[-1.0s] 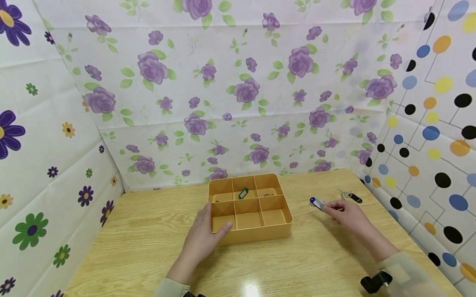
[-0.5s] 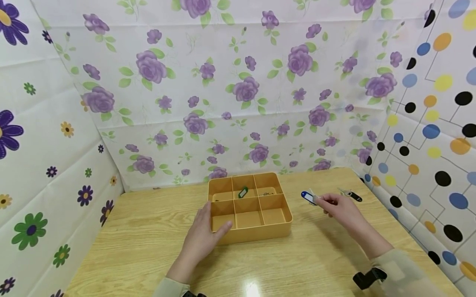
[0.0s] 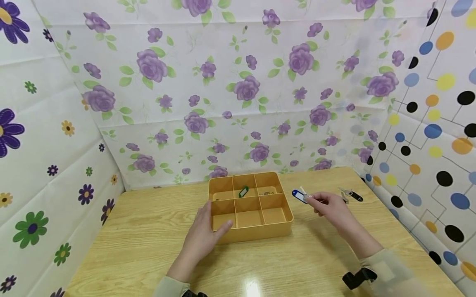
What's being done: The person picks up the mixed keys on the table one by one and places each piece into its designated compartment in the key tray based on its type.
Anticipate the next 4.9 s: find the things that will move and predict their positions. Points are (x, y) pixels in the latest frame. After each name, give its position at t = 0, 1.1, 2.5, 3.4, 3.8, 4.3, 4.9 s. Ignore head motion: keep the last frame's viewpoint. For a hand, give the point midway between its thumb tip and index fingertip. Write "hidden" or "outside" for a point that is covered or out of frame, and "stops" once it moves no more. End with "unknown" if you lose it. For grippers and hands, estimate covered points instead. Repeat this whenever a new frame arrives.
key with blue tag: (300, 196) (279, 200) (272, 218) stops
right hand: (301, 198) (281, 201) (276, 204) (305, 195) (314, 195) (318, 196) (319, 195)

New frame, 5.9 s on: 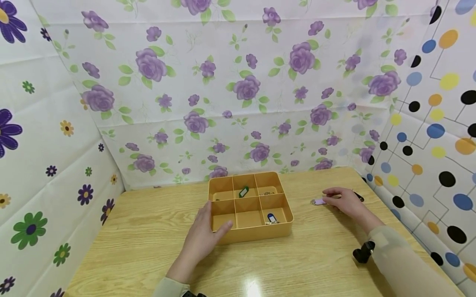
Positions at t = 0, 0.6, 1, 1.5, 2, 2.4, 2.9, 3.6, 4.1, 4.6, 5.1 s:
key with lilac tag: (318, 202) (318, 202) (318, 202) (318, 202) (319, 203) (318, 203) (319, 203) (319, 203) (320, 197) (324, 188) (319, 185)
right hand: (317, 194) (317, 196) (316, 197) (317, 199) (317, 201) (317, 203) (317, 203) (317, 204) (317, 199) (318, 189) (314, 186)

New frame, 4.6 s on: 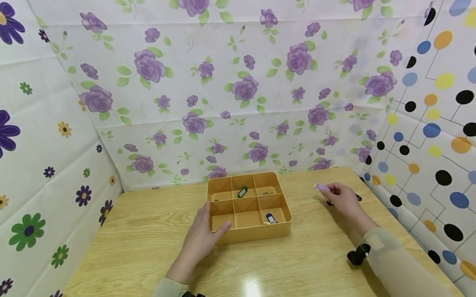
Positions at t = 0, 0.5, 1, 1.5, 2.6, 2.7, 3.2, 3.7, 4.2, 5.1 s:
key with lilac tag: (322, 188) (317, 185) (311, 183) (305, 184) (282, 189) (280, 190) (268, 194) (257, 200) (251, 203) (250, 207)
right hand: (317, 188) (313, 185) (307, 185) (301, 185) (280, 190) (278, 191) (265, 196) (255, 202) (250, 206) (249, 208)

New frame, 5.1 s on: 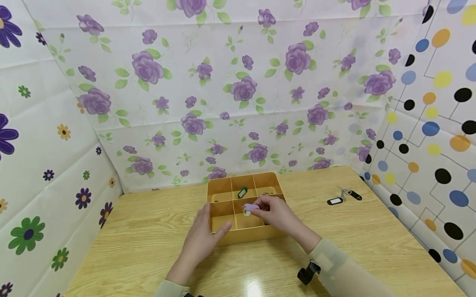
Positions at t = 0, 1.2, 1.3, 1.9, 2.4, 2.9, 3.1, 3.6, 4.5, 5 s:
key with lilac tag: (250, 208) (243, 227) stops
right hand: (249, 209) (248, 207) (249, 206) (258, 201) (275, 196) (292, 190) (297, 188) (310, 185) (335, 183) (337, 188)

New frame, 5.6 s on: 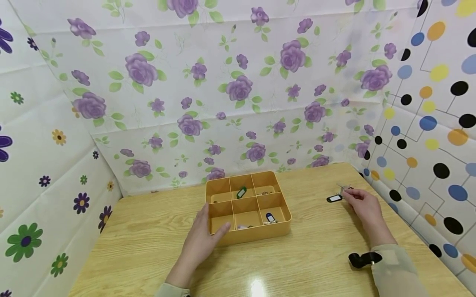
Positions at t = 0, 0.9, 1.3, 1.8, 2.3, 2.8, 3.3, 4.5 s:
right hand: (338, 190) (336, 193) (336, 195) (336, 196) (337, 196) (338, 194) (341, 193) (329, 186)

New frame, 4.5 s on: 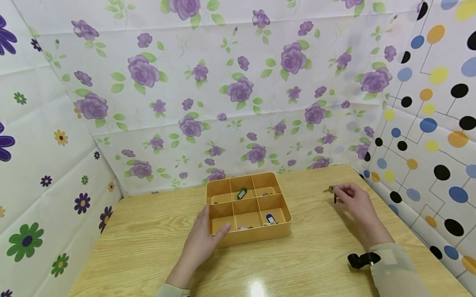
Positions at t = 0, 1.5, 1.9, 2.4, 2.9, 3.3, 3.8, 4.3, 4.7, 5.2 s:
key with dark tag and white label: (335, 196) (313, 188) (303, 190) (295, 191) (286, 192) (276, 193) (263, 196) (250, 200) (240, 204) (232, 207)
right hand: (330, 187) (314, 183) (305, 186) (295, 188) (288, 189) (278, 190) (264, 193) (252, 196) (242, 200) (233, 203)

